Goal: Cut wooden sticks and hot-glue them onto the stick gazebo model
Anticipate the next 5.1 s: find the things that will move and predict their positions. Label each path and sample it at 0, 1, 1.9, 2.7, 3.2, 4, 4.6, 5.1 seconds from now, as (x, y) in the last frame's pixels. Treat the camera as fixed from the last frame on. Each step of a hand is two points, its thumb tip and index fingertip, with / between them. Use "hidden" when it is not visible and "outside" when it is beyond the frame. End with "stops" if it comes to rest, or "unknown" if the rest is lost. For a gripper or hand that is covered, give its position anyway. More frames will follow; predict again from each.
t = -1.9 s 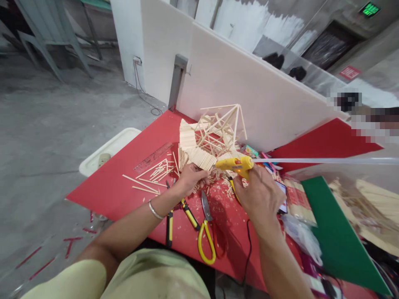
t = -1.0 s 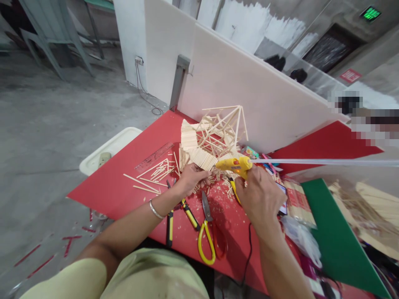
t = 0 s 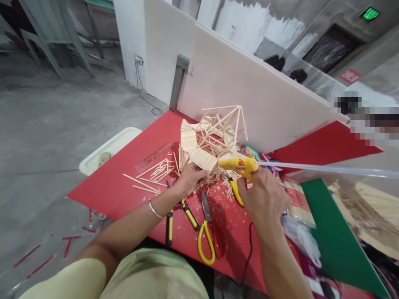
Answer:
yellow hot glue gun: (245, 167) (256, 171) (278, 264) (253, 243) stops
right hand: (246, 176)/(252, 169) (252, 179)/(262, 181) (263, 261)/(268, 274) (245, 220)/(240, 211) (216, 179)/(214, 174) (216, 179)/(214, 171) stops

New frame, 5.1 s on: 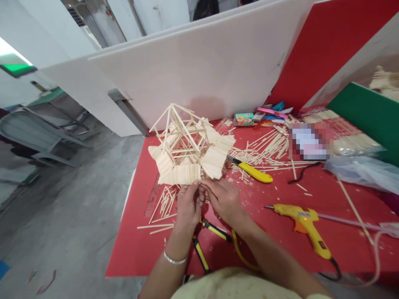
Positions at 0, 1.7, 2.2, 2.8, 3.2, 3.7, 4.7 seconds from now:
left hand: (198, 181)/(201, 189) (198, 181)/(201, 191) (195, 183)/(201, 191) (190, 183)/(199, 191) (191, 184)/(200, 191) (193, 185)/(201, 192) (199, 197)/(201, 193)
right hand: (209, 188)/(201, 181) (206, 187)/(200, 181) (204, 194)/(199, 183) (202, 196)/(198, 183) stops

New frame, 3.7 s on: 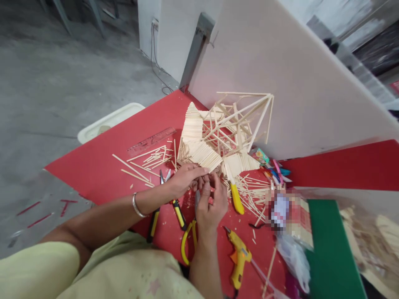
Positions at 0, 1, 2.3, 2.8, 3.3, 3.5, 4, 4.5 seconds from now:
left hand: (209, 170)/(208, 180) (203, 182)/(206, 180) (210, 179)/(206, 179) stops

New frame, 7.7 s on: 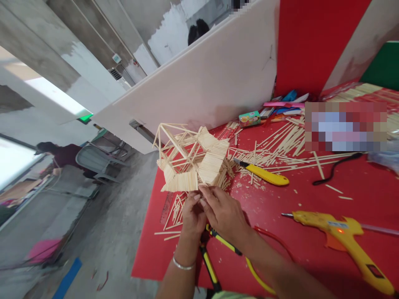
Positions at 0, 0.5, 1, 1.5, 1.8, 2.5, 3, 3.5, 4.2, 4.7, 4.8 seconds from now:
left hand: (200, 196)/(198, 198) (200, 196)/(198, 198) (200, 197)/(198, 198) (200, 197)/(199, 197) (200, 197)/(199, 196) (200, 197)/(199, 196) (201, 198)/(201, 192) (210, 203)/(212, 197) (226, 213)/(228, 200) (223, 209)/(226, 201) (219, 205)/(223, 200)
right hand: (204, 203)/(200, 185) (204, 203)/(200, 186) (204, 203)/(200, 186) (204, 203)/(200, 186) (204, 203)/(200, 186) (203, 203)/(200, 188) (204, 203)/(199, 188) (211, 212)/(205, 197) (279, 162)/(277, 162) (277, 159)/(280, 157) (279, 158)/(282, 157)

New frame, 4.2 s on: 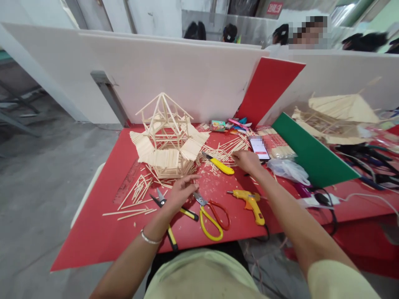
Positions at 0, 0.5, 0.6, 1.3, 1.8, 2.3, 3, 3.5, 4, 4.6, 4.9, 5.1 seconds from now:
thin wooden stick: hidden hidden (234, 152) (180, 161) (178, 160) (178, 159) (177, 159) (179, 163) (197, 191) (175, 185) (155, 193) (150, 192)
left hand: (200, 185)/(200, 178) (198, 182)/(199, 178) (195, 179)/(197, 177) (177, 167)/(177, 176) (176, 164)/(175, 176) (174, 162)/(174, 175) (173, 162)/(173, 175) (176, 169)/(178, 174) (199, 194)/(199, 195) (175, 188)/(176, 189) (158, 194)/(161, 196) (150, 194)/(153, 196)
right hand: (234, 157)/(232, 158) (233, 156)/(233, 156) (234, 155)/(235, 155) (180, 171)/(178, 173) (178, 168)/(176, 171) (177, 167)/(175, 170) (177, 168)/(174, 170) (181, 175)/(178, 174) (205, 193)/(204, 199) (173, 233)/(179, 207) (176, 230)/(176, 203) (183, 217)/(179, 207)

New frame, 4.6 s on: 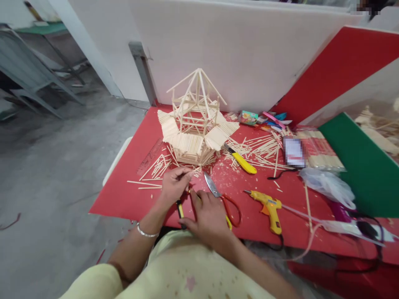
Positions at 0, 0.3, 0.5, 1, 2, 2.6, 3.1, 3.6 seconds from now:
black and yellow pliers: (185, 195) (184, 193) (193, 191) (195, 211) (199, 198) stops
thin wooden stick: (194, 172) (175, 175) (170, 173) (176, 175) (184, 182) (187, 184) (186, 186) (189, 188)
left hand: (194, 175)/(194, 176) (177, 176)/(179, 178) (170, 175)/(172, 177) (176, 175)/(177, 179) (182, 185)/(185, 189) (185, 186)/(185, 197) (183, 189)/(186, 195) (183, 193)/(186, 197)
right hand: (185, 215)/(193, 192) (187, 212)/(191, 188) (196, 203)/(194, 193) (201, 232)/(189, 207) (199, 213)/(195, 192) (207, 215)/(199, 192) stops

